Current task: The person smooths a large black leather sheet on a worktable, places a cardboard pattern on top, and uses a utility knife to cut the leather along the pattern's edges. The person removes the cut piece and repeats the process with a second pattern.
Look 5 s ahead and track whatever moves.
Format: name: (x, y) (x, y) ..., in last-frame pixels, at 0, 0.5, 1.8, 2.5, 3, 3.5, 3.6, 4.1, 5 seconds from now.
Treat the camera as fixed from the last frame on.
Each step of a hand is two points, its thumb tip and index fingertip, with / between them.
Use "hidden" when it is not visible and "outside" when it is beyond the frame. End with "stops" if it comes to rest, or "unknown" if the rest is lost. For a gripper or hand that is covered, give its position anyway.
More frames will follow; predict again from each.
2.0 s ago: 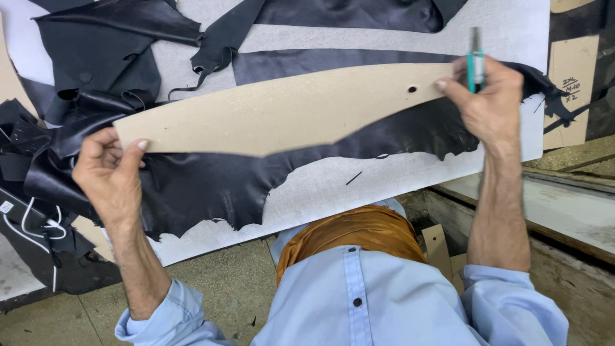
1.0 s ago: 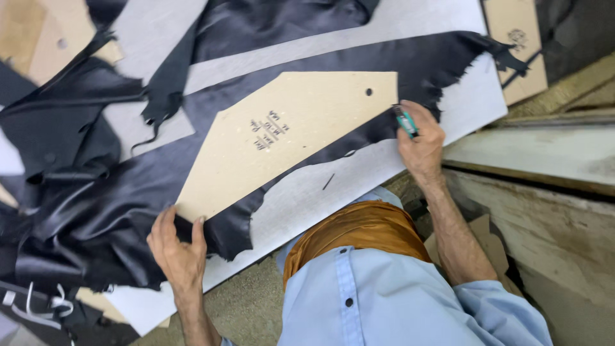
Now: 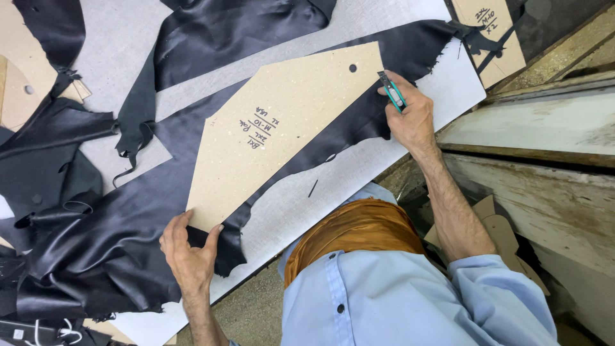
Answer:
large cardboard pattern: (281, 123) (289, 114) (283, 121) (284, 117) (282, 113) (281, 117) (280, 120) (277, 117) (271, 127)
teal utility knife: (392, 91) (410, 84) (386, 94) (400, 84) (392, 84) (389, 86) (386, 86) (442, 13) (378, 79)
large black leather sheet: (159, 207) (159, 207) (159, 207) (159, 207) (159, 207) (159, 207) (159, 207) (159, 205) (153, 219)
left hand: (221, 231)/(190, 214) (227, 232)/(202, 214) (228, 240)/(208, 226) (227, 241)/(207, 232) (232, 233)/(212, 223) (233, 235)/(212, 225) (230, 236)/(210, 225) (220, 229)/(201, 218) (218, 241)/(195, 234)
right hand: (395, 106)/(384, 83) (404, 99)/(395, 70) (392, 98)/(383, 83) (398, 94)/(396, 64) (399, 95)/(386, 67) (394, 94)/(383, 66) (392, 96)/(384, 68) (425, 32)/(448, 14) (375, 77)/(371, 60)

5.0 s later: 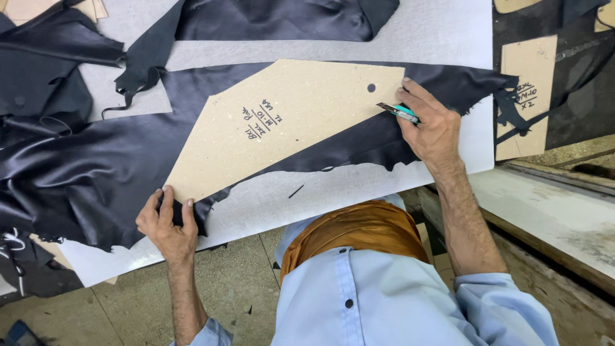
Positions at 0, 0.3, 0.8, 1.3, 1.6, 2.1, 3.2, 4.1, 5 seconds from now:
teal utility knife: (401, 112) (398, 113) (395, 116) (395, 114) (396, 111) (394, 114) (385, 120) (385, 113) (396, 109)
left hand: (191, 203)/(171, 190) (194, 209)/(174, 195) (194, 215)/(174, 202) (192, 213)/(173, 200) (193, 209)/(175, 197) (191, 210)/(173, 198) (187, 217)/(170, 207) (190, 214)/(172, 204) (194, 210)/(178, 200)
right hand: (399, 109)/(401, 92) (398, 105)/(400, 91) (395, 103)/(396, 93) (397, 103)/(395, 91) (401, 102)/(396, 90) (405, 106)/(392, 90) (402, 113)/(384, 91) (403, 109)/(385, 87) (412, 102)/(392, 85)

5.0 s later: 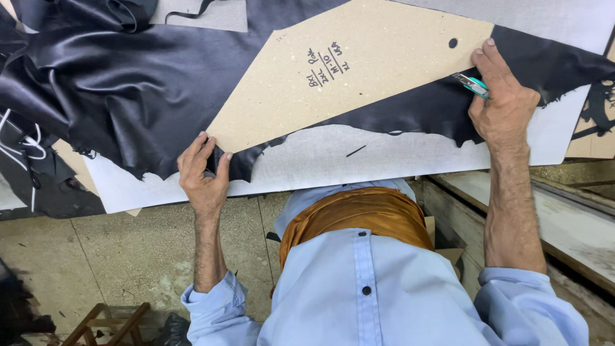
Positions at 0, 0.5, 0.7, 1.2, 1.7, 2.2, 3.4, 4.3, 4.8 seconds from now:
large cardboard pattern: (346, 60) (351, 61) (351, 61) (342, 66) (332, 63) (350, 63) stops
teal utility knife: (472, 86) (482, 120) (443, 145) (461, 168) (492, 153) (470, 144) (307, 148) (354, 128) (386, 116)
left hand: (228, 155)/(214, 141) (208, 163)/(187, 146) (220, 166)/(203, 149) (282, 133)/(266, 100) (273, 125)/(255, 100) (275, 126)/(268, 100) (290, 112)/(321, 85) (253, 117)/(299, 89) (354, 82)/(398, 63)
right hand: (491, 81)/(478, 57) (474, 115)/(486, 98) (434, 150)/(445, 135) (449, 176)/(456, 160) (492, 162)/(489, 151) (470, 152)/(473, 134) (262, 171)/(256, 162) (300, 144)/(299, 139) (330, 138)/(331, 129)

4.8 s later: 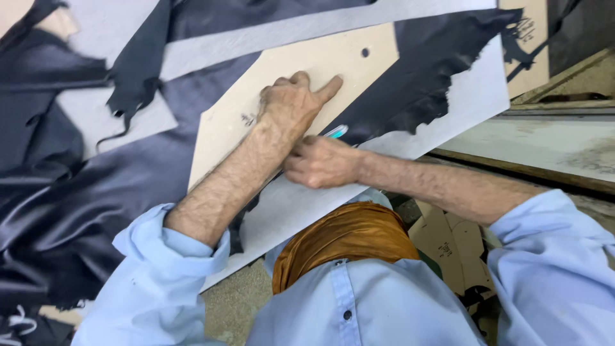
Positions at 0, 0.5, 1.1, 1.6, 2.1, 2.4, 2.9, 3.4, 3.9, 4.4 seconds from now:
teal utility knife: (335, 134) (453, 35) (395, 49) (385, 49) (395, 80) (402, 72) (276, 55) (294, 59) outside (320, 12)
left hand: (294, 114)/(325, 83) (281, 121)/(330, 84) (319, 98)/(353, 63) (321, 103)/(363, 58) (322, 102)/(361, 52) (301, 129)/(305, 93) (298, 145)/(248, 116) (305, 152)/(256, 124) (304, 161)/(256, 132) (302, 156)/(254, 123)
right hand: (296, 175)/(293, 167) (395, 79)/(390, 71) (392, 62)/(398, 45) (388, 62)/(391, 49) (398, 93)/(402, 79) (395, 77)/(397, 67) (228, 103)/(216, 94) (249, 105)/(233, 99) (289, 62)/(269, 59) (272, 71)/(261, 66)

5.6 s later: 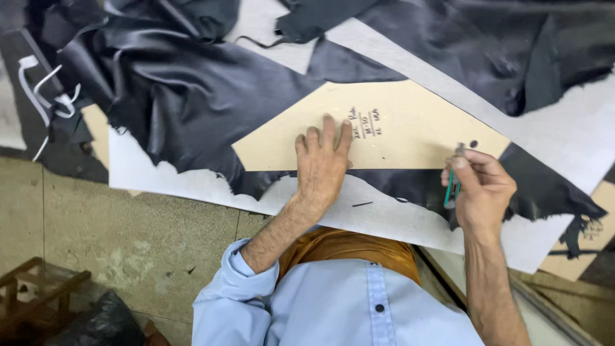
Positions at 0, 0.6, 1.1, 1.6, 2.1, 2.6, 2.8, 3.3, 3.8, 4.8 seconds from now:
teal utility knife: (454, 179) (313, 106) (309, 114) (335, 115) (422, 50) (378, 183) (278, 176) (270, 183) (263, 189) (323, 183)
left hand: (351, 166)/(343, 122) (357, 204)/(324, 152) (359, 212)/(331, 166) (349, 218)/(314, 167) (346, 212)/(313, 154) (292, 171)/(308, 133) (286, 140)/(338, 124) (311, 146)/(361, 127) (297, 142)/(350, 128) (299, 152)/(350, 129)
right hand: (461, 153)/(464, 146) (271, 141)/(260, 131) (270, 151)/(255, 142) (297, 145)/(294, 137) (370, 90)/(355, 79) (366, 181)/(370, 167) (281, 189)/(285, 172) (258, 177)/(257, 161) (267, 206)/(269, 189) (270, 191)/(266, 181)

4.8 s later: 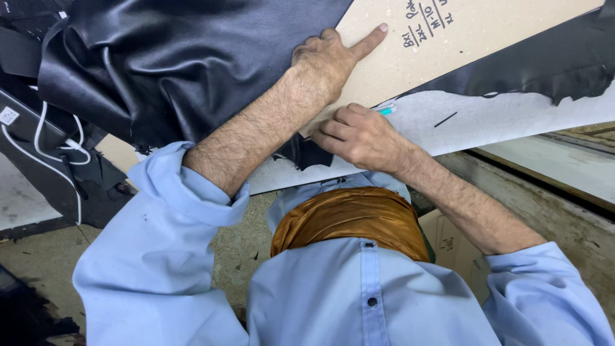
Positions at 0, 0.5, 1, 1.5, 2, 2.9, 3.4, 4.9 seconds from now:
large cardboard pattern: (442, 24) (442, 24) (442, 24) (447, 12) outside outside stops
teal utility knife: (383, 110) (394, 105) (423, 168) (418, 155) (431, 145) outside hidden (499, 59)
black leather panel: hidden hidden hidden hidden (416, 24) (403, 16) hidden (412, 2)
left hand: (331, 90)/(383, 35) (319, 91)/(373, 41) (304, 83)/(353, 30) (330, 120)/(299, 48) (224, 86)/(218, 77) (309, 115)/(255, 52) (305, 114)/(261, 53) (406, 66)/(417, 5)
right hand: (326, 145)/(317, 136) (343, 132)/(340, 126) (402, 156)/(410, 142) (405, 139)/(419, 120) (420, 127)/(431, 111) outside unknown

